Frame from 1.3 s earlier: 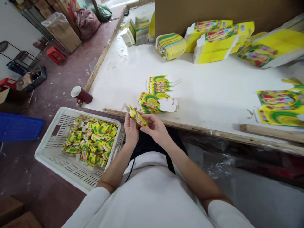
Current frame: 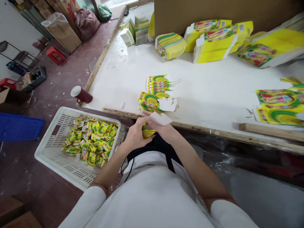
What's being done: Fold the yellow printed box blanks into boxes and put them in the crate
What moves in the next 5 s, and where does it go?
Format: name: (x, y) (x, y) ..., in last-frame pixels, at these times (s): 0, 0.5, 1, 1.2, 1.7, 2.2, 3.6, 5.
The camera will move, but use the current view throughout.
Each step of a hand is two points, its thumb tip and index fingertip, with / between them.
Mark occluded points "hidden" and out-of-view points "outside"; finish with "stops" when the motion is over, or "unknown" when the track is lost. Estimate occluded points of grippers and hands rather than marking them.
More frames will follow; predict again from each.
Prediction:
yellow printed box blank: (149, 129) (143, 124) (142, 121) (121, 120) hidden hidden hidden hidden
yellow printed box blank: hidden hidden hidden hidden (147, 102) (129, 118) (148, 126) hidden
left hand: (153, 135)/(149, 118) (143, 130)/(140, 117) (143, 129)/(139, 113) (124, 126)/(117, 115) (137, 128)/(130, 116) (121, 111)/(132, 106) (147, 132)/(148, 119) (133, 128)/(127, 116)
right hand: (148, 121)/(142, 110) (147, 127)/(139, 120) (145, 129)/(139, 126) (149, 117)/(147, 103) (157, 112)/(154, 102) (136, 133)/(138, 120) (146, 123)/(142, 110) (153, 110)/(155, 100)

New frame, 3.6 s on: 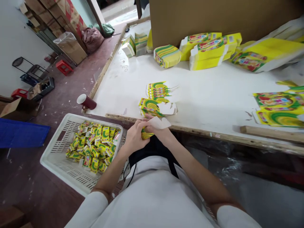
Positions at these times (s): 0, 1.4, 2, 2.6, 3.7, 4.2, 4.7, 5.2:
yellow printed box blank: hidden (151, 106) (133, 126) (143, 127) (145, 132) (147, 130) hidden hidden
left hand: (148, 136)/(148, 124) (135, 133)/(129, 121) (135, 123)/(133, 119) (145, 138)/(138, 115) (149, 138)/(145, 122) (145, 138)/(147, 121) (115, 142)/(110, 132) (147, 134)/(143, 120)
right hand: (147, 128)/(143, 115) (154, 115)/(155, 106) (135, 137)/(137, 126) (150, 129)/(143, 128) (146, 135)/(138, 130) (147, 137)/(142, 135) (159, 112)/(157, 107) (158, 113)/(156, 106)

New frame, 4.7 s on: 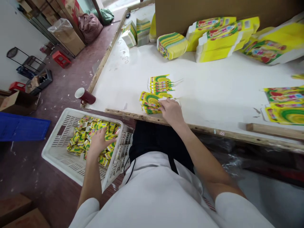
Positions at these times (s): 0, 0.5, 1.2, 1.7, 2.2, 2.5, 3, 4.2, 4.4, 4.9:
yellow printed box blank: (152, 99) (150, 100) (132, 117) (132, 118) (135, 122) (143, 116) (156, 134) (144, 128) (145, 129) (151, 125)
left hand: (115, 137)/(109, 127) (147, 129)/(144, 115) (139, 114)/(138, 112) (119, 117)/(137, 114) (126, 110)/(136, 114) (147, 120)/(130, 101) (151, 135)/(153, 124) (136, 116)/(153, 127) (141, 121)/(154, 129) (150, 126)/(143, 111)
right hand: (160, 107)/(158, 101) (160, 108)/(157, 101) (139, 131)/(139, 119) (134, 135)/(133, 121) (135, 133)/(134, 125) (147, 122)/(147, 123) (157, 119)/(156, 127) (153, 121)/(147, 125) (151, 125)/(147, 126) (160, 116)/(152, 118)

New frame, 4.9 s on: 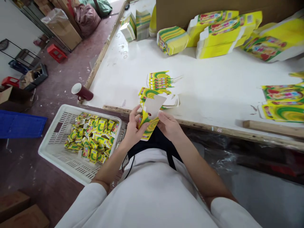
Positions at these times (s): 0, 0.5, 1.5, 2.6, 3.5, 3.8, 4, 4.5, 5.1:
yellow printed box blank: hidden hidden hidden hidden (150, 97) (142, 101) (125, 113) (138, 114) (143, 119)
left hand: (149, 123)/(141, 108) (149, 124)/(147, 110) (151, 133)/(149, 115) (145, 130)/(143, 116) (108, 127)/(97, 119) (137, 125)/(132, 112) (119, 108)/(128, 105) (130, 112)/(134, 109) (146, 129)/(141, 109)
right hand: (158, 113)/(151, 115) (158, 116)/(146, 119) (151, 119)/(143, 112) (149, 128)/(143, 121) (157, 103)/(156, 95) (149, 112)/(149, 102) (135, 126)/(135, 116) (141, 117)/(140, 114) (152, 116)/(154, 98)

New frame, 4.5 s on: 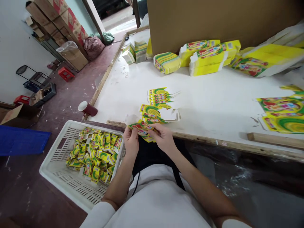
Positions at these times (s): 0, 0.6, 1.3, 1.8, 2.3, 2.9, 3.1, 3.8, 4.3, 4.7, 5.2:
yellow printed box blank: (142, 130) (147, 135) (148, 139) (145, 138) (119, 136) hidden hidden hidden hidden hidden hidden
yellow printed box blank: hidden hidden hidden hidden hidden (150, 114) (136, 128) (142, 135) (139, 148) (146, 137) (144, 139)
left hand: (134, 128)/(137, 125) (150, 144)/(144, 124) (151, 145)/(150, 132) (147, 146)/(142, 129) (123, 142)/(117, 133) (147, 137)/(140, 124) (142, 129)/(141, 120) (140, 131)/(139, 132) (151, 155)/(142, 126) (151, 145)/(142, 125) (153, 144)/(144, 129)
right hand: (145, 132)/(143, 129) (156, 132)/(156, 115) (145, 140)/(142, 123) (151, 144)/(144, 140) (150, 127)/(148, 115) (158, 121)/(156, 114) (146, 135)/(149, 127) (144, 137)/(147, 137) (145, 146)/(140, 146) (154, 132)/(147, 121) (142, 147)/(137, 129)

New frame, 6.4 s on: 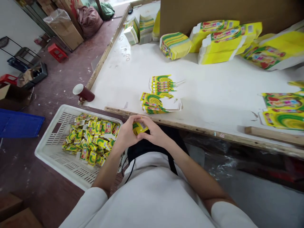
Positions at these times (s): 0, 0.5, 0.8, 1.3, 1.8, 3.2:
yellow printed box blank: hidden (149, 102) (149, 102) (147, 104) (147, 103) (133, 114)
left hand: (143, 133)/(140, 117) (117, 121)/(101, 111) (134, 122)/(129, 112) (149, 129)/(150, 123) (149, 127)/(149, 122) (122, 106)/(134, 108)
right hand: (136, 135)/(133, 121) (155, 120)/(152, 114) (158, 112)/(156, 104) (156, 113)/(155, 110) (154, 112)/(154, 109) (141, 130)/(143, 122)

